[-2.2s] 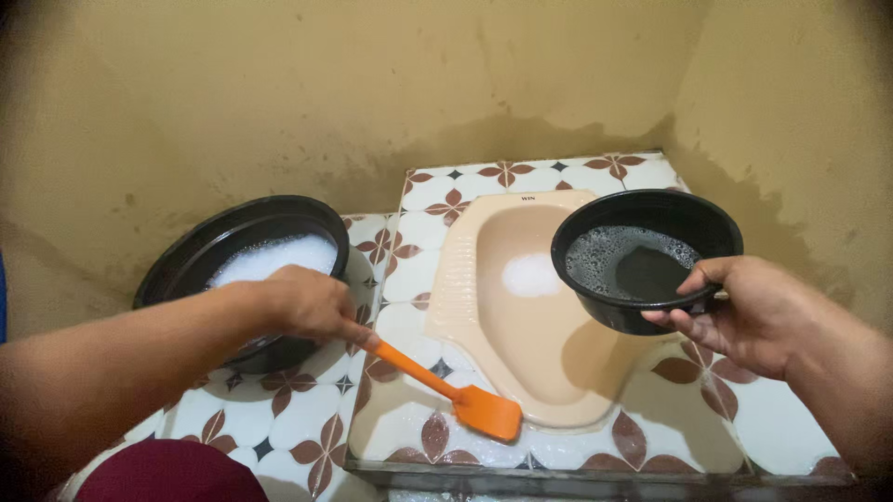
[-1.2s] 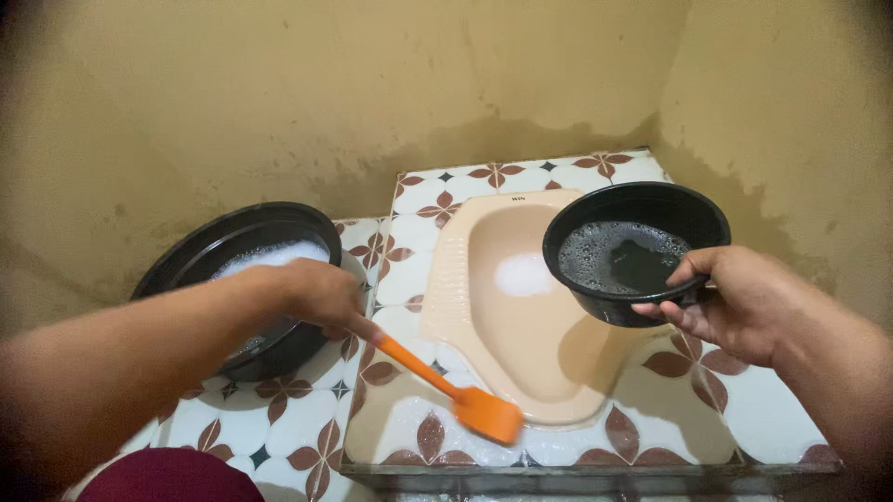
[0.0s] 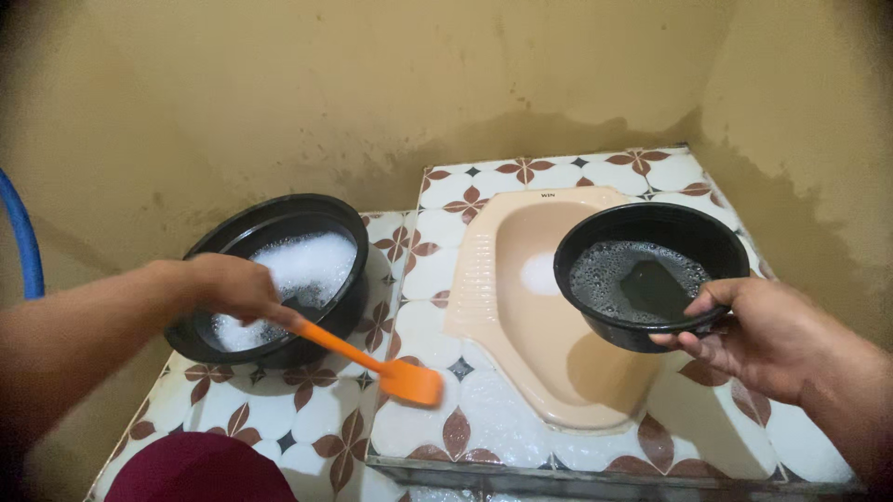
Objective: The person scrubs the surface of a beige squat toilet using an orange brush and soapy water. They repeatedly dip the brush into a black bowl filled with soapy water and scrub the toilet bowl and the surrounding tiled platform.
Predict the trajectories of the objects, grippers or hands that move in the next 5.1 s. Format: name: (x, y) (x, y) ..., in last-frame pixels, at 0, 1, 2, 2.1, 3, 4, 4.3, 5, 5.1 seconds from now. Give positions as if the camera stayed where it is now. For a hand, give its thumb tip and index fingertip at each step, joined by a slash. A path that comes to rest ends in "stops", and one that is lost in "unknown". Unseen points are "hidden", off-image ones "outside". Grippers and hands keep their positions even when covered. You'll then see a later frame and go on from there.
orange scrub brush: (368, 361) (394, 378) (379, 386) (385, 389) (386, 371) (404, 287) (382, 324) (415, 282) (411, 299)
small black bowl: (652, 275) (574, 303) (570, 305) (561, 311) (644, 269) (628, 273) stops
left hand: (302, 332)/(248, 330) (325, 327)/(277, 316) (304, 353)/(254, 351) (310, 356)/(256, 354) (309, 353)/(270, 356) (384, 294)/(373, 330) (377, 317)/(372, 322) (392, 316)/(388, 323) (376, 328)/(368, 333)
right hand: (700, 308)/(688, 317) (622, 335)/(609, 335) (600, 323)/(627, 256) (586, 331)/(617, 260) (677, 288)/(656, 297) (662, 295)/(643, 302) (666, 290)/(648, 292) stops

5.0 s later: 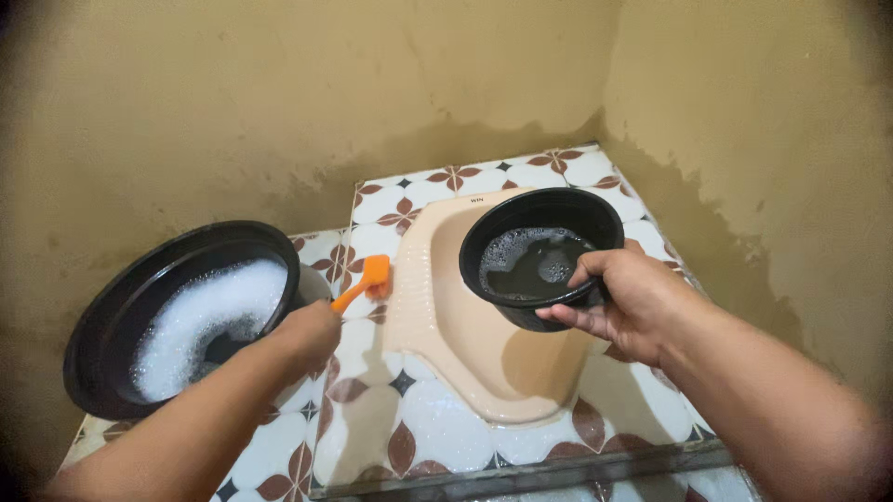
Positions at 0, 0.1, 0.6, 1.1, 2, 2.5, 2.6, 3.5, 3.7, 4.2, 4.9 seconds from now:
orange scrub brush: (354, 291) (353, 309) (357, 315) (335, 295) (355, 253) (355, 298) (344, 306) (308, 340) (324, 380) (290, 360) (295, 337)
left hand: (333, 329)/(330, 337) (319, 344)/(311, 350) (329, 361)/(309, 363) (318, 329)/(303, 339) (329, 284)/(312, 291) (314, 343)/(297, 347) (296, 350)/(281, 358) (233, 392)/(219, 393) (223, 412)/(212, 404) (204, 406)/(180, 407) (228, 382)/(205, 385)
right hand: (577, 275)/(566, 265) (576, 272)/(567, 270) (577, 270)/(568, 267) (578, 272)/(577, 258) (574, 274)/(563, 257) (571, 276)/(565, 251) (573, 276)/(567, 255) (579, 278)/(580, 255) (580, 277)/(577, 251) (580, 278)/(573, 257) (581, 279)/(580, 253)

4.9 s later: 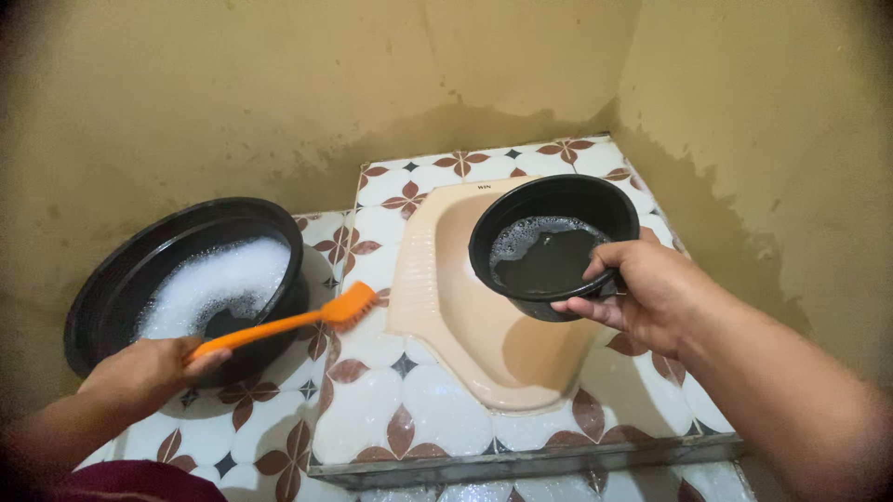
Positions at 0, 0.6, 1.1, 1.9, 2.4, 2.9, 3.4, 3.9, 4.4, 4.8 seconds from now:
orange scrub brush: (300, 319) (334, 278) (351, 263) (359, 222) (372, 215) (350, 246) (332, 272) (333, 289) (319, 328) (313, 330)
small black bowl: (554, 244) (582, 211) (657, 193) (632, 198) (615, 200) (607, 204) (610, 204) (609, 206) (621, 199) (620, 197)
left hand: (232, 361)/(209, 364) (283, 307)/(261, 321) (305, 296)/(282, 309) (343, 241)/(334, 257) (348, 235)/(343, 248) (331, 277)/(323, 274) (320, 312)/(314, 307) (305, 334)/(300, 333) (270, 375)/(264, 382) (262, 384)/(254, 366)
right hand: (594, 268)/(594, 243) (624, 233)/(611, 244) (689, 214)/(664, 229) (665, 216)/(649, 224) (650, 219)/(633, 231) (642, 224)/(629, 237) (647, 225)/(633, 238) (645, 228)/(634, 244) (658, 221)/(645, 234) (657, 218)/(642, 235)

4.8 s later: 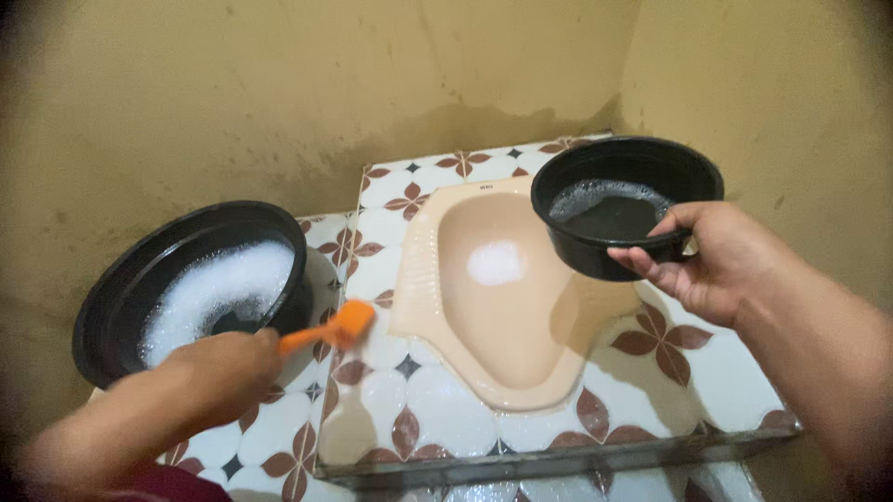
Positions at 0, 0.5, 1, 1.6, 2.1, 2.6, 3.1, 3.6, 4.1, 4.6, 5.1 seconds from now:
orange scrub brush: (315, 335) (336, 292) (348, 299) (355, 282) (360, 277) (349, 284) (340, 287) (326, 299) (319, 317) (350, 348) (341, 354)
small black bowl: (625, 206) (623, 210) (616, 215) (605, 219) (595, 230) (599, 229) (598, 228) (598, 227) (600, 230) (606, 220) (608, 217)
left hand: (264, 389)/(255, 370) (293, 323)/(285, 334) (305, 314)/(297, 324) (328, 310)/(326, 316) (332, 304)/(324, 316) (318, 305)/(307, 313) (300, 306)/(285, 328) (284, 338)/(280, 343) (281, 334)/(268, 355) (259, 406)/(286, 381) (285, 399)/(266, 392)
right hand: (662, 227)/(647, 244) (656, 231)/(638, 247) (650, 234)/(634, 246) (640, 240)/(624, 256) (630, 251)/(613, 265) (635, 250)/(619, 261) (634, 250)/(624, 261) (637, 250)/(624, 264) (639, 251)/(622, 267) (644, 243)/(628, 258) (647, 238)/(634, 257)

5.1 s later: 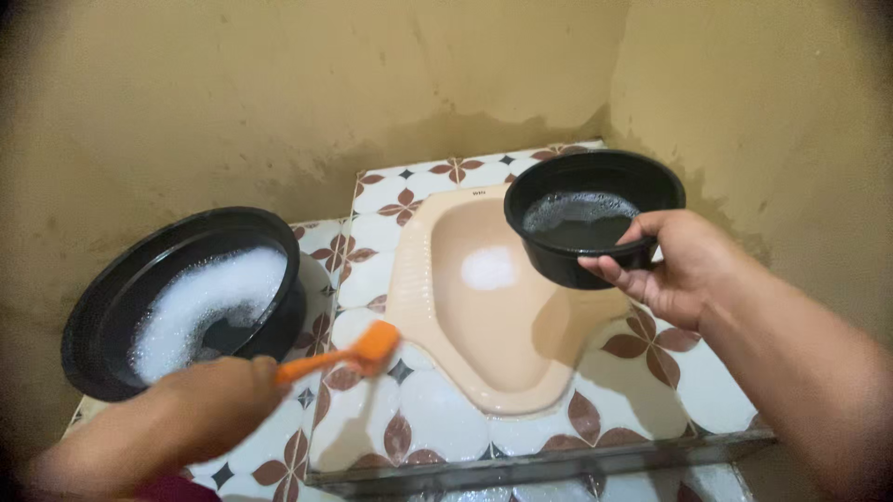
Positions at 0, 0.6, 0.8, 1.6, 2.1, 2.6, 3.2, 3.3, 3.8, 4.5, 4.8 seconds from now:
orange scrub brush: (332, 357) (379, 393) (361, 374) (349, 346) (373, 362) (365, 330) (353, 269) (366, 272) (331, 282) (341, 293) (345, 271)
small black bowl: (593, 216) (593, 222) (592, 223) (593, 228) (594, 227) (595, 224) (610, 208) (611, 201) (616, 204) (607, 209) (604, 216)
left hand: (277, 403)/(257, 397) (318, 431)/(296, 425) (304, 413)/(284, 406) (284, 370)/(270, 391) (291, 363)/(278, 366) (290, 355)/(273, 365) (321, 304)/(303, 326) (328, 303)/(308, 316) (307, 309)/(290, 318) (298, 274)/(292, 279) (316, 284)/(313, 294)
right hand: (630, 236)/(619, 255) (626, 242)/(615, 262) (626, 242)/(614, 259) (626, 246)/(613, 264) (628, 247)/(615, 263) (628, 242)/(610, 259) (644, 229)/(628, 244) (650, 221)/(637, 240) (655, 226)/(633, 241) (645, 232)/(623, 242) (642, 239)/(626, 246)

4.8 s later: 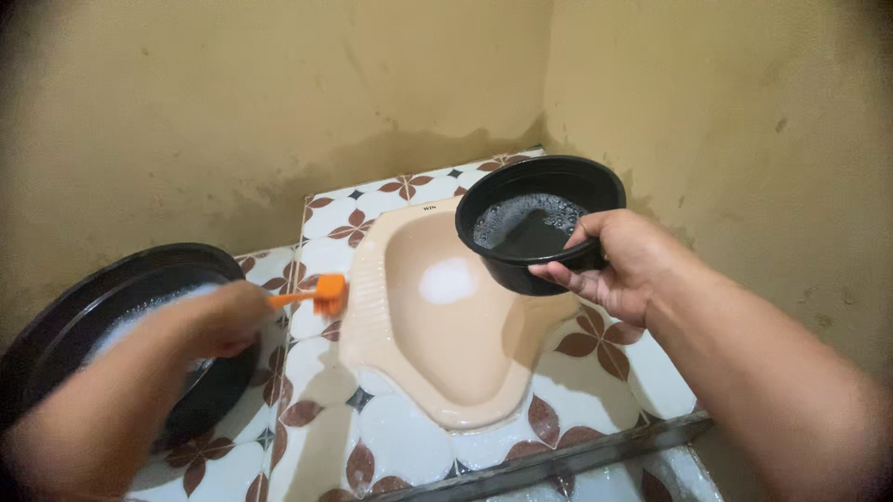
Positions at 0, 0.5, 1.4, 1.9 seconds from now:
orange scrub brush: (301, 297) (305, 292) (433, 235) (433, 244)
small black bowl: (540, 222) (546, 208) (630, 190) (603, 236)
left hand: (271, 313)/(269, 324) (270, 310)/(272, 326) (395, 270)/(389, 263) (396, 276)/(391, 270)
right hand: (576, 240)/(564, 248) (578, 222)/(565, 236) (673, 195)/(672, 210) (659, 223)/(627, 250)

